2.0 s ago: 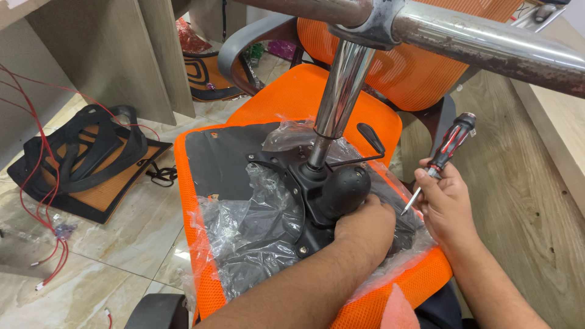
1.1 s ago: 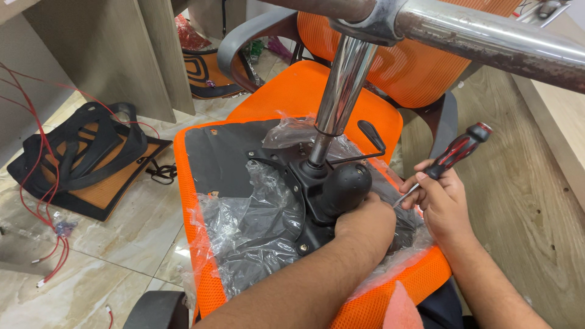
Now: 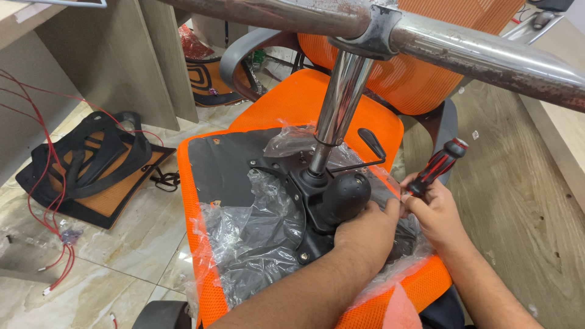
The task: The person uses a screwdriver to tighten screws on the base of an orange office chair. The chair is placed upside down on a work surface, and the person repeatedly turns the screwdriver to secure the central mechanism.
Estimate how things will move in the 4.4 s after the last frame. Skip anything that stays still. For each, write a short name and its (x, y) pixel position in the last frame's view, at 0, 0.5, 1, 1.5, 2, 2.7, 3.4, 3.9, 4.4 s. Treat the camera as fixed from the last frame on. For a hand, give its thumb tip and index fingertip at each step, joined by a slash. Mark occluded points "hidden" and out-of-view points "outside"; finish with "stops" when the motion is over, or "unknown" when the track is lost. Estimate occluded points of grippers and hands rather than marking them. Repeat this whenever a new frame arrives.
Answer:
right hand: (406, 199)/(405, 185) (402, 203)/(410, 175) (428, 185)/(415, 177) (431, 186)/(417, 178) (416, 192)/(415, 174) stops

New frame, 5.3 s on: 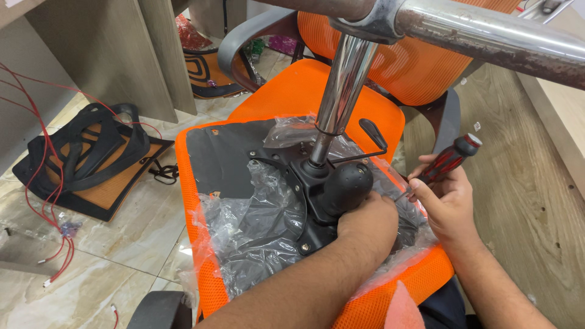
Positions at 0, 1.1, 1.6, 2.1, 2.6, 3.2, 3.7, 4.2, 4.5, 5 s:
red and black screwdriver: (437, 167) (429, 164) (434, 168) (431, 167) (427, 163) (427, 163) (427, 162) (426, 162) (433, 165) (433, 165)
left hand: (383, 232)/(380, 209) (384, 230)/(381, 206) (385, 230)/(387, 201) (386, 227)/(387, 199) (384, 230)/(385, 198) (385, 225)/(386, 196) (386, 229)/(386, 198) (379, 238)/(373, 214) stops
right hand: (414, 183)/(423, 160) (423, 177)/(428, 162) (436, 184)/(431, 160) (430, 184)/(422, 158) (415, 177)/(424, 151) (410, 182)/(425, 150) (411, 180)/(423, 151) (417, 176)/(427, 152) (419, 173)/(427, 159) (426, 177)/(427, 154)

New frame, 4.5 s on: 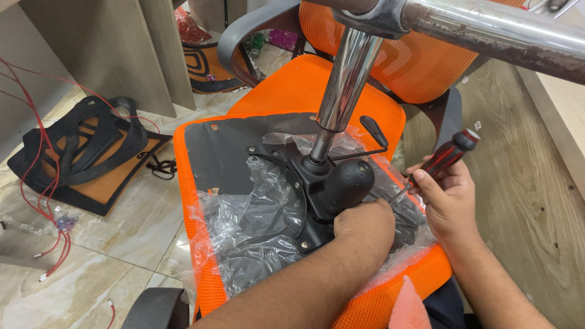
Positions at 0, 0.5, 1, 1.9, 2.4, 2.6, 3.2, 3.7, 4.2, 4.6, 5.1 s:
left hand: (378, 232)/(373, 214) (377, 231)/(372, 215) (374, 236)/(376, 225) (373, 237)/(377, 226) (373, 239)/(377, 230) (374, 237)/(378, 229) (372, 240)/(376, 229) (376, 238)/(380, 232) stops
right hand: (420, 172)/(428, 158) (427, 176)/(428, 153) (437, 179)/(438, 152) (435, 168)/(456, 154) (439, 166)/(450, 145) (449, 166)/(449, 150) (439, 166)/(436, 157) (431, 172)/(421, 151) (437, 170)/(421, 150) (429, 169)/(430, 157) (441, 168)/(431, 150)

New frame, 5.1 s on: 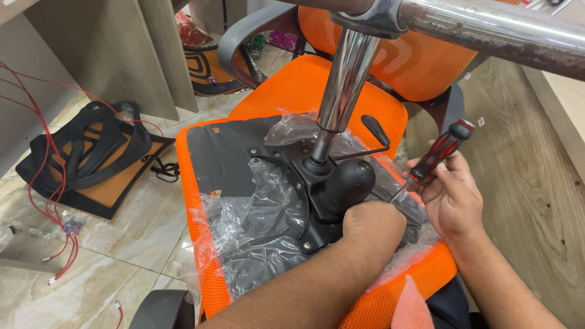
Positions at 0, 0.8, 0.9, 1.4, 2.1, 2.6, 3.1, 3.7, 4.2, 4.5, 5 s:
left hand: (381, 238)/(386, 233) (380, 237)/(386, 234) (380, 236)/(385, 234) (381, 235)/(386, 233) (378, 240)/(383, 235) (375, 239)/(381, 231) (377, 238)/(381, 229) (380, 238)/(385, 234) (378, 241)/(380, 221) stops

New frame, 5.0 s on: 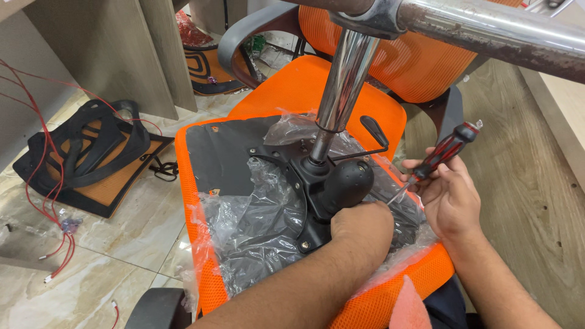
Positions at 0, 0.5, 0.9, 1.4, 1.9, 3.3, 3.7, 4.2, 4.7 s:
red and black screwdriver: (433, 161) (436, 156) (422, 151) stops
left hand: (376, 236)/(375, 220) (378, 236)/(373, 215) (380, 236)/(373, 214) (378, 234)/(374, 217) (379, 233)/(375, 217) (387, 238)/(374, 219) stops
right hand: (444, 168)/(432, 153) (449, 162)/(435, 152) (438, 152)/(425, 144) (442, 152)/(418, 145) (442, 152)/(415, 147) (437, 153)/(429, 160) (440, 153)/(421, 146) stops

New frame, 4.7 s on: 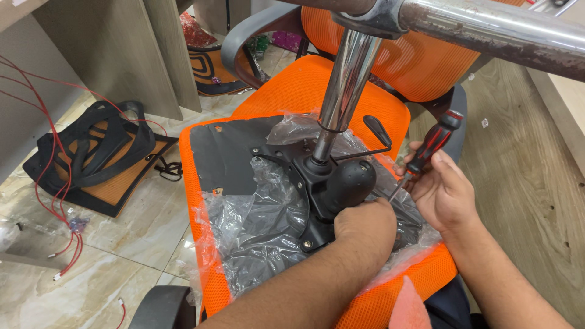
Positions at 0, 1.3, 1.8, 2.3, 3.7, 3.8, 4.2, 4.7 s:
right hand: (439, 155)/(418, 147) (435, 156)/(422, 152) (433, 159)/(417, 149) (423, 160)/(417, 151) (418, 166)/(418, 158) (416, 169)/(413, 159) (420, 166)/(411, 159) (430, 158)/(421, 153)

